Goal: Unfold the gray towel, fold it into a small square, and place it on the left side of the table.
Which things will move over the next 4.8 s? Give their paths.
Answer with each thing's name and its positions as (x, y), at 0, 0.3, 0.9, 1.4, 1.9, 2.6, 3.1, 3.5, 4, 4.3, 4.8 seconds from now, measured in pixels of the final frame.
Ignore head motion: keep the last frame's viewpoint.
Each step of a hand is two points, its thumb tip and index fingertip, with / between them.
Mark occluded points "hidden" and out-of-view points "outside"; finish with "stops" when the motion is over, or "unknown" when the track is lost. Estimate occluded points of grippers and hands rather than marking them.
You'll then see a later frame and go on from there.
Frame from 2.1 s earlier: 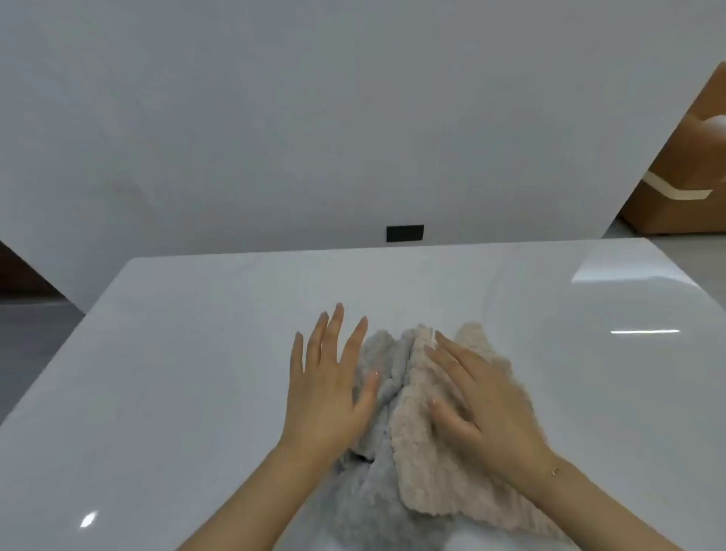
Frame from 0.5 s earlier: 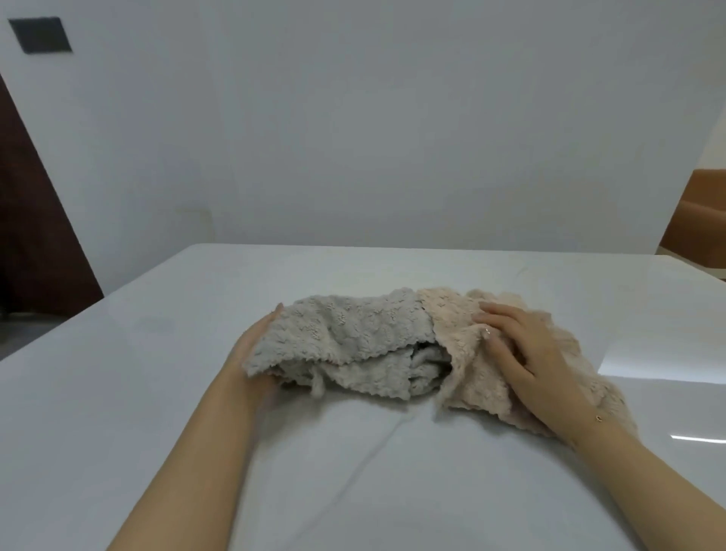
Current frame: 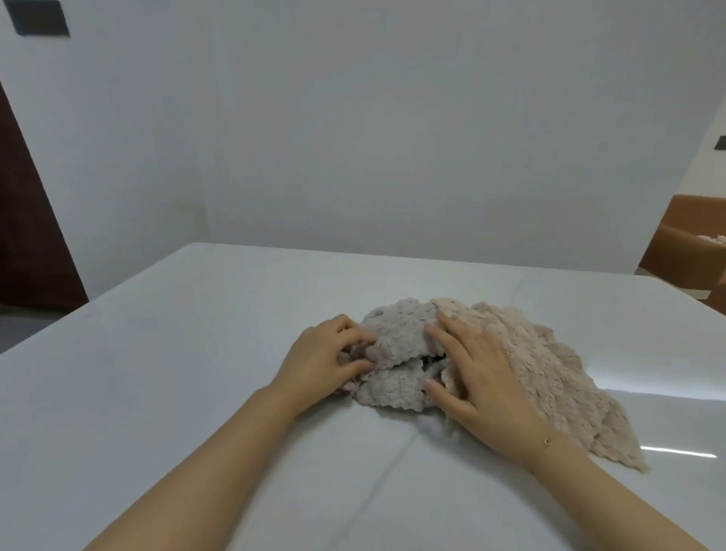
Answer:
gray towel: (383, 352) (312, 334) (331, 340) (371, 354) (350, 349) (346, 378) (344, 387) (327, 373) (333, 279) (330, 280) (305, 400)
gray towel: hidden (380, 361) (406, 317) (444, 308) (451, 314) stops
gray towel: hidden (403, 329) (435, 297) (473, 292) (482, 297) stops
beige towels: (539, 375) (528, 375) (545, 351) (592, 356) (564, 350) stops
left hand: (376, 363)/(379, 342) (283, 327)/(285, 330) (318, 344)/(319, 335) (355, 354)/(356, 344) (326, 365)/(328, 342) (307, 330)/(315, 343) (316, 357)/(327, 363) (270, 320)/(270, 315) (210, 165)/(208, 199) (182, 149)/(180, 148) (187, 246)/(180, 242)
right hand: (425, 379)/(423, 325) (389, 383)/(395, 328) (413, 331)/(425, 321) (452, 321)/(457, 311) (382, 361)/(376, 348) (411, 342)/(407, 351) (405, 295)/(400, 313) (394, 303)/(390, 295) (447, 172)/(452, 201) (493, 112)/(496, 146) (430, 229)/(421, 244)

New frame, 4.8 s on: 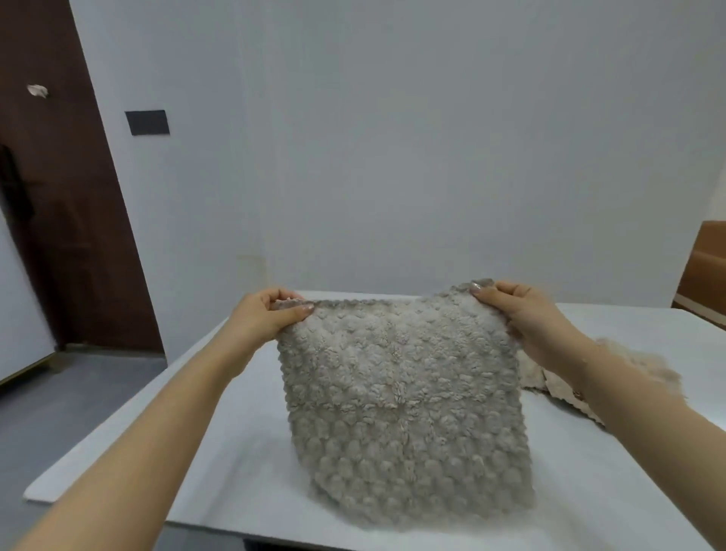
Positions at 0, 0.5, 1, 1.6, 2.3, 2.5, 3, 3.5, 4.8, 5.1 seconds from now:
gray towel: (403, 403) (386, 411) (378, 402) (384, 400) (386, 404) (388, 392) (387, 376) (378, 376) stops
left hand: (315, 307)/(308, 304) (321, 355)/(316, 361) (315, 349)/(309, 348) (314, 421)/(316, 408) (319, 479)/(322, 474) (313, 455)/(314, 464) (318, 364)/(317, 372) (320, 354)/(318, 353) (306, 351)/(307, 345) (367, 369)/(361, 354)
right hand: (470, 290)/(464, 299) (429, 349)/(440, 364) (428, 350)/(428, 345) (445, 414)/(434, 411) (461, 457)/(449, 447) (460, 439)/(453, 439) (445, 365)/(442, 379) (422, 355)/(434, 367) (407, 353)/(411, 344) (381, 374)/(381, 351)

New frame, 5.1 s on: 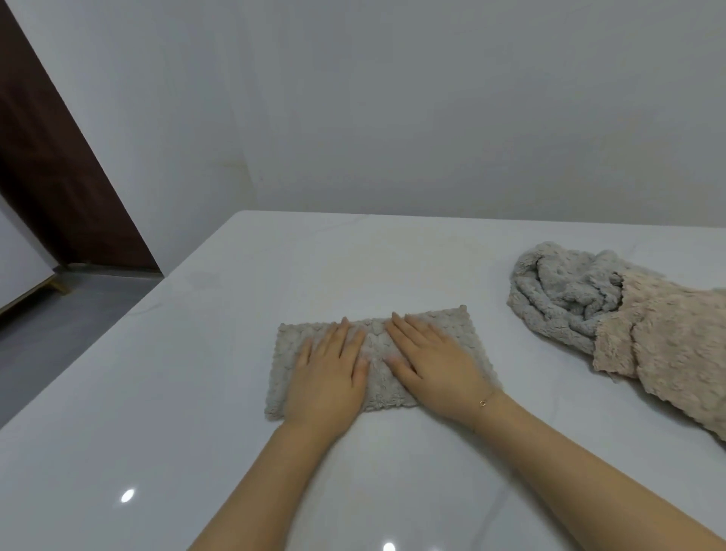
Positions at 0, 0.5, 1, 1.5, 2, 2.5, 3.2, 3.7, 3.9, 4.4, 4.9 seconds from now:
gray towel: (378, 361) (375, 364) (379, 355) (381, 365) (387, 378) (381, 400) (381, 382) (349, 374) (351, 372) (346, 369) (355, 363)
left hand: (365, 350)/(359, 318) (302, 352)/(300, 320) (417, 387)/(419, 360) (499, 375)/(485, 384) (431, 392)/(440, 405) (350, 394)/(361, 381) (342, 362)/(339, 355) (295, 345)/(291, 343) (295, 346)/(292, 343) (256, 329)/(275, 329) (352, 356)/(348, 325)
right hand: (387, 352)/(388, 314) (437, 340)/(442, 308) (466, 329)/(458, 311) (514, 342)/(500, 317) (501, 389)/(480, 353) (462, 384)/(463, 384) (421, 326)/(417, 334) (356, 314)/(359, 326) (361, 326)/(365, 319) (361, 326)/(367, 319) (374, 324)/(372, 314)

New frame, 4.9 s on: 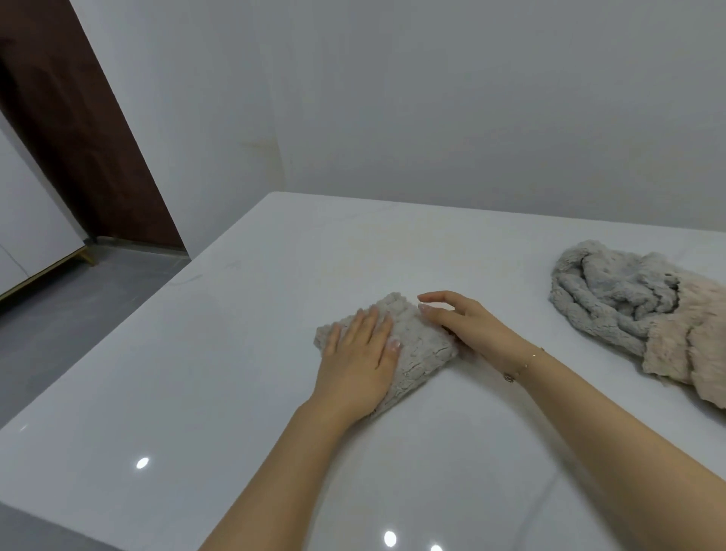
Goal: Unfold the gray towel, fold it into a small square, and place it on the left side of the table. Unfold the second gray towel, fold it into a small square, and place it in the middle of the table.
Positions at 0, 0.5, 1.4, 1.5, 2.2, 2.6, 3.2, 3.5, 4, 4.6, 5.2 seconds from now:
gray towel: (395, 347) (401, 349) (392, 364) (384, 362) (396, 355) (397, 355) (397, 356) (377, 330) (261, 309) (244, 286) (240, 287)
left hand: (393, 339)/(388, 309) (414, 354)/(399, 312) (355, 383)/(339, 372) (371, 385)/(353, 373) (378, 349)/(361, 319) (392, 360)/(374, 318) (362, 353)/(340, 358) (337, 330)/(332, 330) (215, 298)/(222, 293) (200, 272)/(197, 282) (191, 270)/(187, 270)
right hand: (418, 309)/(414, 299) (435, 346)/(433, 326) (402, 334)/(388, 314) (381, 350)/(365, 318) (413, 323)/(401, 296) (411, 343)/(401, 308) (417, 334)/(458, 342) (391, 328)/(404, 317) (285, 287)/(308, 270) (271, 266)/(278, 252) (285, 260)/(292, 248)

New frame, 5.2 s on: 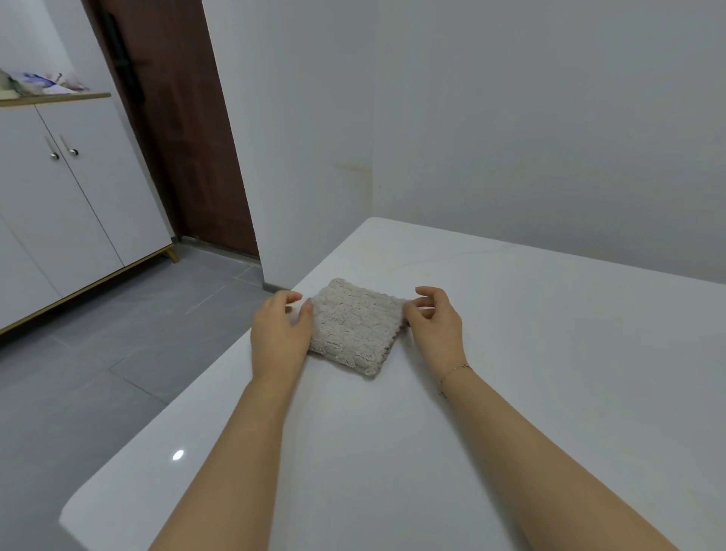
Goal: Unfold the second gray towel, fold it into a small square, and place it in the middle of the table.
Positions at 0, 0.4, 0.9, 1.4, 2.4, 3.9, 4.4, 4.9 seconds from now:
gray towel: outside outside outside outside (696, 418) (614, 395) (621, 395) (614, 408)
left hand: (309, 300)/(302, 299) (380, 350)/(372, 321) (638, 416)/(619, 370) outside (705, 401)/(705, 395) (627, 408)/(625, 396) (630, 407)/(638, 399) (621, 385)/(631, 396)
right hand: (410, 302)/(415, 288) (464, 369)/(464, 328) outside/(722, 407) outside outside outside outside outside

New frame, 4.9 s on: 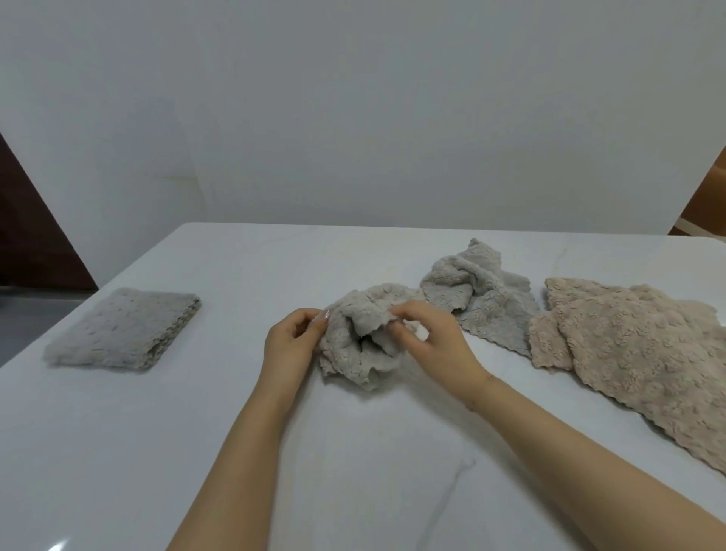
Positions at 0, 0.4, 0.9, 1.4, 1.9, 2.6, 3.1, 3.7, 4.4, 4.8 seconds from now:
gray towel: (363, 335) (363, 342) (377, 321) (385, 305) (372, 288) (363, 275) (368, 266) (371, 277) (342, 304) (339, 390)
left hand: (326, 314)/(335, 321) (316, 309)/(304, 307) (365, 340)/(361, 330) (322, 237)/(341, 251) (303, 190)/(308, 215) (252, 167)/(274, 192) (262, 161)/(272, 174) (215, 116)/(222, 138) (185, 301)/(200, 309) (209, 455)/(213, 469)
right hand: (389, 322)/(385, 321) (392, 306)/(384, 314) (403, 299)/(391, 304) (428, 260)/(421, 277) (443, 258)/(438, 266) (473, 217)/(466, 213) (499, 202)/(497, 203) (508, 123)/(511, 127) (483, 314)/(479, 322) (463, 445)/(472, 450)

